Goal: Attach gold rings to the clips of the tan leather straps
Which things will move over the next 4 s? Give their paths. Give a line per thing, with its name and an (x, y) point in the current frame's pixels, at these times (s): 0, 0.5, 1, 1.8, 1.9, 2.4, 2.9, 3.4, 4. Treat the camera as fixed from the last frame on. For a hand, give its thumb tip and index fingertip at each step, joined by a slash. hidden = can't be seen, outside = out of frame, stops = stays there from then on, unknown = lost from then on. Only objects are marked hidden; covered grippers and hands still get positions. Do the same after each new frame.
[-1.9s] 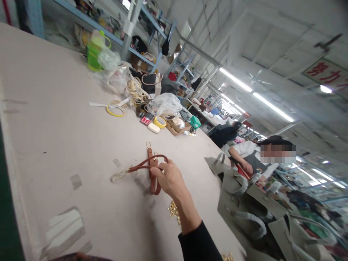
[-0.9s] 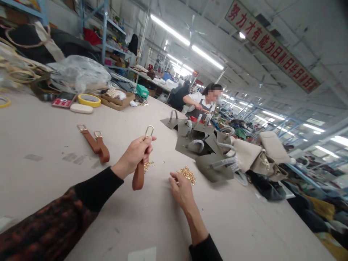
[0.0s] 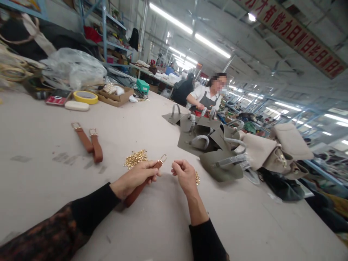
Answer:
tan leather strap with gold clip: (140, 187) (163, 190) (176, 171) (176, 174) (175, 174) (167, 181) (156, 184) (160, 187) (161, 183)
left hand: (162, 172)/(163, 171) (183, 177)/(184, 170) (179, 175)/(181, 176) (180, 177)/(185, 179) (180, 177)/(185, 179) (182, 175)/(184, 172) (175, 167)/(174, 169) (177, 175)/(172, 177) (180, 172)/(175, 176)
right hand: (175, 163)/(173, 165) (184, 176)/(182, 173) (182, 173)/(180, 173) (180, 176)/(184, 176) (180, 176)/(183, 176) (192, 171)/(193, 170) (186, 180)/(183, 173) (185, 177)/(180, 173) (190, 172)/(190, 173)

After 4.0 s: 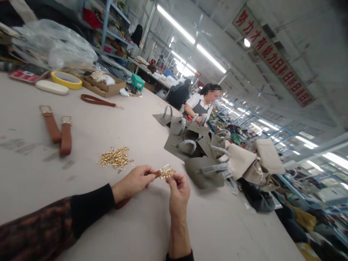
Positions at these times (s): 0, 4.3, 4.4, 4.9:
tan leather strap with gold clip: (52, 126) (9, 130) (5, 131) (110, 150)
left hand: (159, 177)/(154, 181) (11, 129)/(30, 125) (11, 127)/(33, 124) (123, 151)/(132, 140)
right hand: (170, 179)/(171, 180) (122, 182)/(118, 172) (121, 178)/(117, 168) (137, 170)/(134, 167)

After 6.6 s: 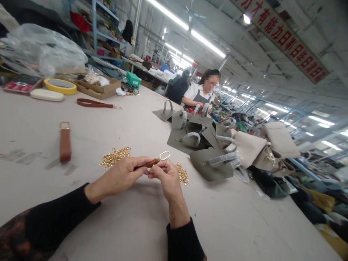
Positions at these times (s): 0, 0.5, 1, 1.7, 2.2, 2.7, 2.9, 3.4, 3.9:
tan leather strap with gold clip: (146, 165) (144, 166) (119, 177) (118, 178) (129, 168) (125, 172) (126, 172) (136, 171) (144, 168)
left hand: (149, 169)/(159, 163) (151, 169)/(157, 161) (146, 163)/(150, 164) (151, 168)/(151, 170) (150, 169)/(152, 171) stops
right hand: (152, 166)/(156, 168) (155, 164)/(160, 166) (172, 178)/(170, 171) (167, 172)/(163, 167) (164, 170)/(169, 169) (157, 172)/(154, 175) (158, 172)/(155, 174) (156, 172)/(160, 170) (156, 169)/(157, 168)

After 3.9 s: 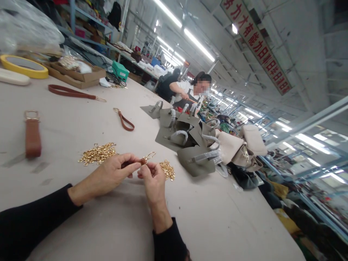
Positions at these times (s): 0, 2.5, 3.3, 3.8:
tan leather strap with gold clip: (132, 163) (53, 83) stops
tan leather strap with gold clip: (33, 138) hidden (93, 180) (96, 181)
right hand: (143, 166)/(144, 165) (116, 193)/(116, 178) (126, 167)/(129, 165) (121, 170)/(123, 168)

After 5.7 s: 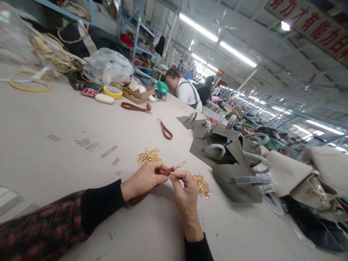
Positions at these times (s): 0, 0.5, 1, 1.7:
tan leather strap with gold clip: (152, 184) (151, 184) (152, 188) (166, 176)
right hand: (173, 176)/(173, 177) (174, 176)/(173, 176) (173, 174)/(179, 171) (167, 178)/(163, 173)

